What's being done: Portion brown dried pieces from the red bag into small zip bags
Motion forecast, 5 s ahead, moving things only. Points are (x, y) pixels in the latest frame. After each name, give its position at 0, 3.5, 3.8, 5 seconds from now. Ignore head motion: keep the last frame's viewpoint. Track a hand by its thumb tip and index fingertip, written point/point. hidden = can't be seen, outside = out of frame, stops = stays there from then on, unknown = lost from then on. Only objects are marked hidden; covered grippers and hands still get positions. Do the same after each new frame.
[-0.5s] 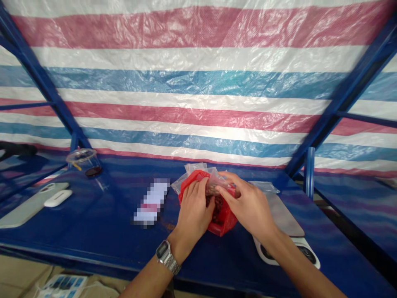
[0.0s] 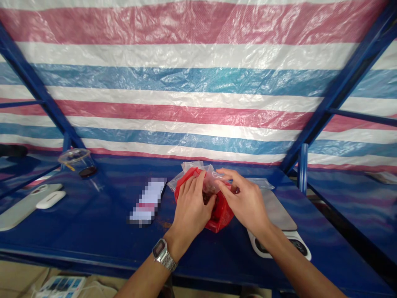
left hand: (212, 193)/(205, 172) (177, 297)/(186, 282) (185, 193)/(175, 182) (179, 191)/(182, 184)

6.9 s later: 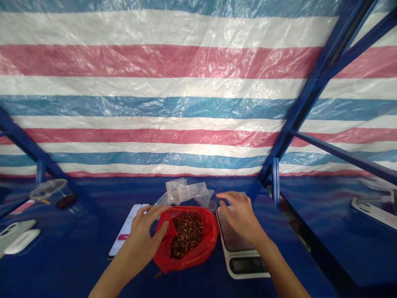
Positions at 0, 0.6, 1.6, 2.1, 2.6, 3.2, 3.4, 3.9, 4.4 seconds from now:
red plastic bag of brown dried pieces: (186, 238) (186, 238) (186, 238) (186, 238) (186, 238) (176, 232) (174, 232) (167, 230) (167, 230)
small clear plastic cup: (212, 206) hidden (212, 204) (192, 222) hidden hidden hidden (189, 212) (178, 210)
small clear zip bag: (235, 193) (233, 186) (145, 196) (161, 206) (170, 219) (165, 212) (162, 209) (156, 201) (175, 212)
left hand: (164, 219)/(170, 208) (209, 216)/(218, 210) (145, 187)/(144, 184) (166, 202)/(167, 201) (170, 223)/(175, 215) (169, 217)/(174, 202) unknown
right hand: (224, 201)/(216, 197) (237, 190)/(235, 184) (213, 207)/(207, 199) (201, 224)/(192, 222) (199, 226)/(193, 224) (190, 229)/(182, 225) (184, 228)/(178, 223) (193, 215)/(189, 207) (187, 210)/(172, 203)

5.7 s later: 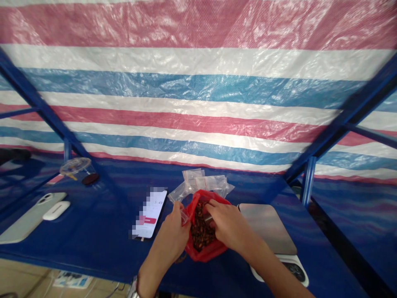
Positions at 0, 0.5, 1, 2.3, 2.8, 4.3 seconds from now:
small clear plastic cup: (209, 219) (209, 214) (208, 208) (205, 223) (207, 218) (219, 201)
small clear zip bag: (184, 215) (179, 209) (172, 202) (180, 215) (179, 218) hidden
left hand: (186, 216)/(187, 212) (189, 206)/(187, 206) (185, 197)/(177, 195) (181, 218)/(181, 210) (185, 216)/(183, 216) unknown
right hand: (219, 224)/(207, 216) (205, 225)/(195, 217) (214, 211)/(205, 205) (215, 227)/(202, 226) (212, 221)/(201, 212) (226, 209)/(216, 197)

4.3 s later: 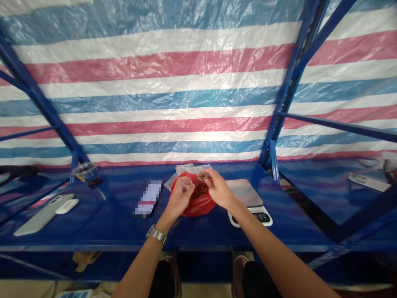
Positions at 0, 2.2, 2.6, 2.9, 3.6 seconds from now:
small clear plastic cup: (202, 176) (194, 177) (196, 179) (196, 181) (191, 181)
small clear zip bag: hidden (180, 180) (191, 183) (192, 184) (188, 185)
right hand: (208, 182)/(200, 174) (199, 181)/(192, 173) (203, 183)/(192, 175) (204, 183)/(190, 175) (200, 184)/(186, 177)

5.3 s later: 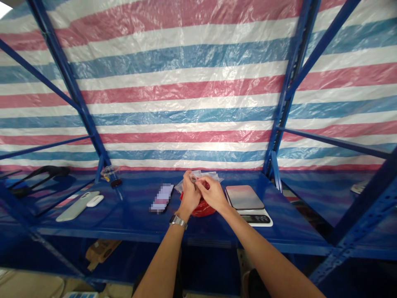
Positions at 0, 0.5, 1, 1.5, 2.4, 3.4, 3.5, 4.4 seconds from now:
small clear zip bag: (196, 182) (203, 186) (203, 186) (203, 188) (204, 187) (203, 183) (203, 182) (199, 181)
left hand: (200, 184)/(191, 172) (201, 176)/(203, 174) (199, 174)/(202, 179) (202, 179)/(204, 183) (204, 179)/(203, 181) (200, 177)/(196, 174) (203, 179)/(197, 175) (195, 175)/(196, 175)
right hand: (197, 183)/(197, 184) (205, 175)/(203, 177) (209, 176)/(206, 178) (207, 178)/(205, 180) (205, 179)/(203, 181) (207, 174)/(205, 178) (207, 173)/(205, 176) (200, 183)/(199, 178)

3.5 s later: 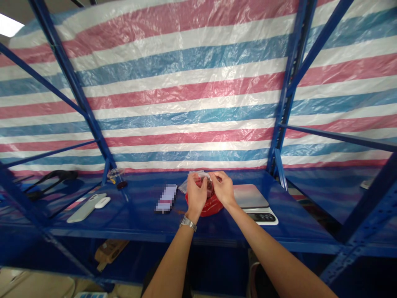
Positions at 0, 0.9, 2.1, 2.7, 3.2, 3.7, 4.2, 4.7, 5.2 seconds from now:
small clear zip bag: (206, 182) (202, 181) (235, 176) (246, 189) (246, 189) (246, 189) (240, 183) (211, 188) (212, 192)
left hand: (206, 178)/(201, 175) (198, 175)/(199, 175) (221, 176)/(220, 174) (229, 181)/(235, 181) (219, 189)/(225, 189) (217, 193)/(223, 194) (214, 189)/(216, 190) (210, 185)/(209, 194) (215, 191)/(212, 198)
right hand: (210, 173)/(208, 176) (203, 183)/(202, 178) (238, 173)/(237, 172) (273, 178)/(267, 177) (268, 173)/(262, 175) (254, 177)/(252, 178) (240, 185)/(238, 180) (216, 188)/(213, 185) (211, 188)/(213, 196)

